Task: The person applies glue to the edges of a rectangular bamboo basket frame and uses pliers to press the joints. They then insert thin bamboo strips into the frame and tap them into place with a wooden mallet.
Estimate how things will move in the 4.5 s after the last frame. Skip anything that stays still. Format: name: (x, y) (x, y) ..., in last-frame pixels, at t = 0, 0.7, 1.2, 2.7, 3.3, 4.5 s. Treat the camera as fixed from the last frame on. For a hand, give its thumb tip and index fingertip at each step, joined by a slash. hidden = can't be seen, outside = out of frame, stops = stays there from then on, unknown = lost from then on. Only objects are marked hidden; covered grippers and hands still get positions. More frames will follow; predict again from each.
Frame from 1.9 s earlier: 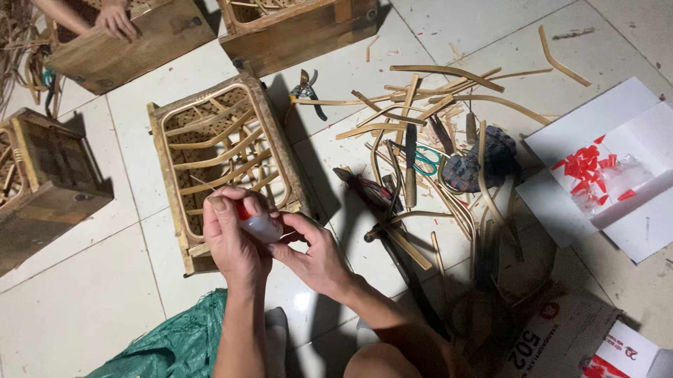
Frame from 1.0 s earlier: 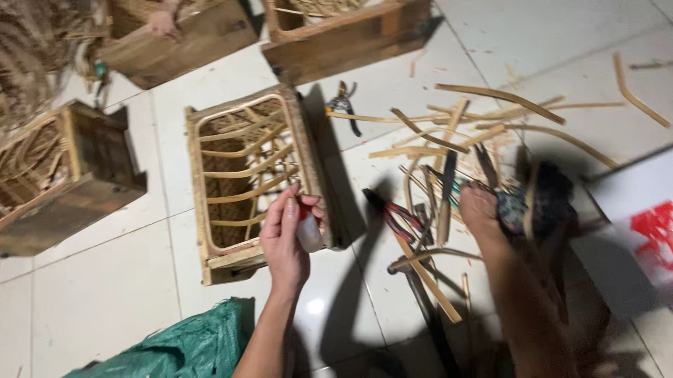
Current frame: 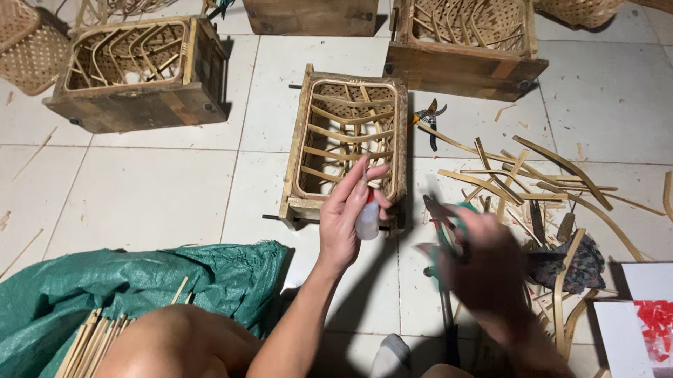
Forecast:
small glue bottle with red cap: (367, 215) (361, 223) (360, 223) (422, 256) (414, 209) (401, 195)
green-handled scissors: (446, 236) (382, 210) (396, 214) (490, 282) stops
left hand: (361, 187)/(366, 156) (355, 196)/(360, 170) (353, 199)/(356, 171) (415, 229)/(433, 237) (358, 214)/(344, 193) (357, 237)/(342, 216)
right hand: (425, 248)/(454, 215) (376, 231)/(396, 201) (384, 234)/(404, 201) (414, 281)/(417, 273) (413, 211)/(410, 225) (398, 199)/(402, 213)

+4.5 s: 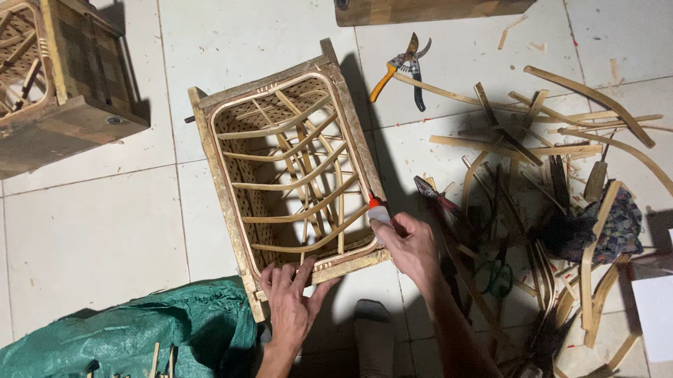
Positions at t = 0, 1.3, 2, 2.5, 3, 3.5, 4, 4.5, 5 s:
small glue bottle with red cap: (380, 214) (368, 176) (360, 144) (353, 118) (348, 89) (290, 65) (294, 57) (260, 73) (257, 83)
left hand: (334, 284)/(311, 259) (334, 282)/(310, 252) (334, 281)/(309, 252) (335, 279)/(306, 249) (337, 275)/(305, 246) (343, 275)/(312, 251) (342, 275)/(312, 252) (290, 272)/(263, 259) (263, 279)/(236, 272)
right hand: (375, 224)/(386, 238) (365, 185)/(381, 201) (358, 156)/(372, 170) (349, 130)/(366, 141) (350, 105)/(356, 99) (300, 68)/(295, 53) (308, 59)/(298, 43) (275, 81)/(265, 58) (274, 86)/(267, 71)

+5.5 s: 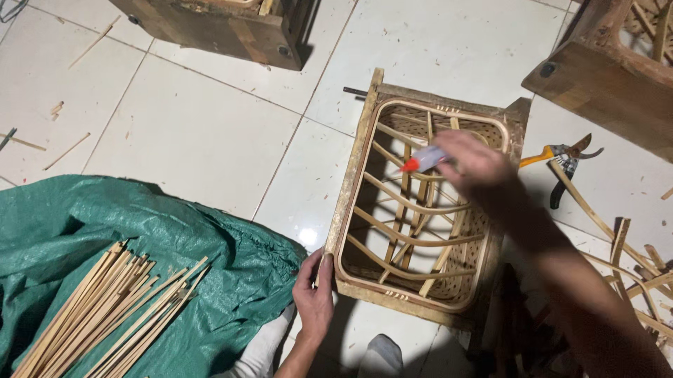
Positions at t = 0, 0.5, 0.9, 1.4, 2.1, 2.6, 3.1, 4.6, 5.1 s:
small glue bottle with red cap: (425, 160) (407, 233) (453, 334) (454, 328) (476, 331) (364, 208) (353, 197) (400, 83) (568, 229)
wooden mold with wide-ribbed bamboo basket: (425, 202) (417, 203) (419, 198) (415, 200) (419, 198) (419, 203) (418, 200) (413, 200) (409, 204)
left hand: (326, 262)/(324, 251) (310, 262)/(321, 255) (305, 262)/(319, 256) (304, 261)/(321, 257) (312, 261)/(321, 255) (331, 264)/(323, 247) (330, 263)/(322, 247) (324, 262)/(320, 246) (341, 206)/(325, 176)
right hand: (439, 155)/(439, 144) (420, 243)/(418, 229) (461, 357)/(467, 330) (464, 353)/(469, 324) (484, 346)/(489, 322) (391, 201)/(367, 187) (374, 199)/(353, 177) (418, 74)/(401, 62) (549, 231)/(567, 226)

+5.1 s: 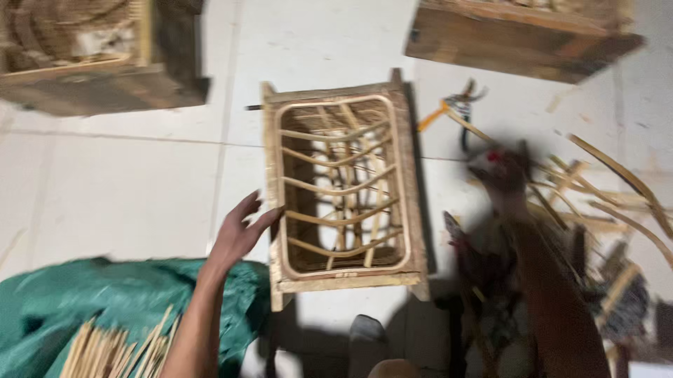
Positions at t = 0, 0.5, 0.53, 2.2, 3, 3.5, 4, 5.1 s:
small glue bottle with red cap: (488, 162) (502, 178) stops
wooden mold with wide-ribbed bamboo basket: (342, 189) (358, 183) (358, 183) (121, 201) stops
wooden mold with thin-ribbed bamboo basket: (520, 37) (520, 37) (520, 37) (520, 37) outside outside (530, 2) (374, 224)
left hand: (276, 211)/(256, 191) (261, 157)/(243, 130) (266, 147)/(249, 119) (120, 218)/(94, 212) (314, 139)/(303, 114) (313, 144)/(302, 117) (331, 126)/(323, 80) (307, 274)/(324, 254)
right hand: (474, 169)/(487, 160) (464, 180)/(475, 179) (465, 181)/(477, 180) (351, 152)/(353, 136) outside (444, 27)/(462, 29) (410, 127)/(424, 115) (436, 338)/(458, 327)

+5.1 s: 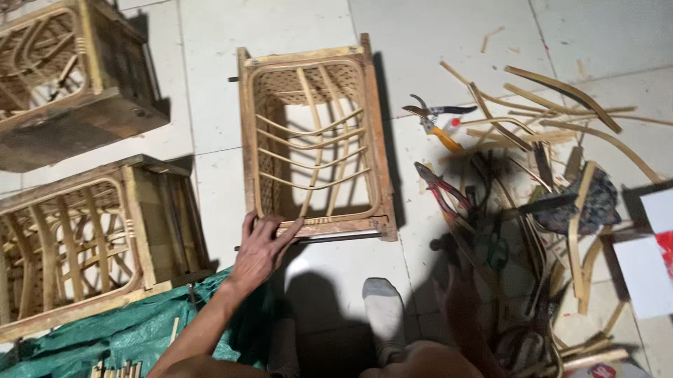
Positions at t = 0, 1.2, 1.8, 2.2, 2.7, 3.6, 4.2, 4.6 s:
dark-handled hammer: (452, 262) (359, 241) (274, 229) (256, 150) (246, 114) (354, 46) (392, 123) (408, 188)
left hand: (291, 242)/(300, 217) (265, 226)/(250, 206) (229, 220)/(255, 206) (259, 210)/(256, 201) (263, 189)/(256, 185) (258, 180)/(254, 177) (301, 248)/(296, 214) (299, 242)/(305, 217)
right hand: (434, 281)/(451, 264) (371, 261)/(367, 255) (284, 240)/(277, 219) (264, 163)/(260, 154) (259, 123)/(255, 119) (360, 53)/(357, 70) (397, 137)/(392, 124) (418, 211)/(418, 194)

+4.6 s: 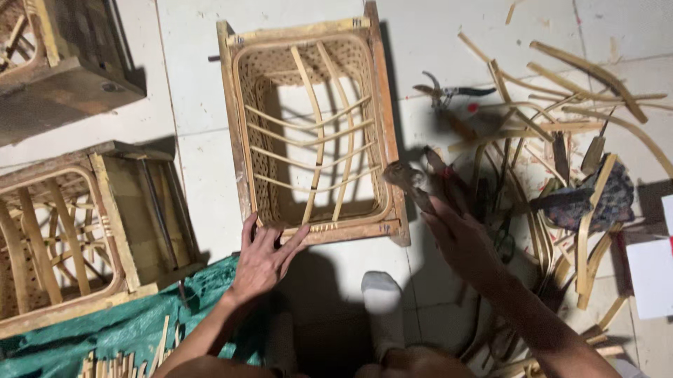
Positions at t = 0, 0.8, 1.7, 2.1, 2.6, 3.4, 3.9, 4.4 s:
wooden mold with thin-ribbed bamboo basket: (310, 131) (310, 137) (318, 146) (322, 136) (322, 143) (313, 144) (314, 147) (308, 141)
dark-handled hammer: (419, 195) (411, 227) (396, 185) (250, 205) (241, 140) (400, 159) (445, 267) (436, 273)
left hand: (298, 250)/(306, 226) (297, 253)/(305, 227) (258, 218)/(254, 200) (232, 219)/(258, 207) (262, 228)/(253, 211) (294, 251)/(289, 220) (300, 256)/(291, 224) (293, 255)/(284, 227)
right hand: (429, 222)/(429, 201) (424, 259)/(424, 235) (409, 214)/(402, 191) (273, 219)/(265, 196) (261, 152)/(259, 134) (413, 181)/(412, 166) (443, 282)/(446, 268) (455, 196)/(464, 191)

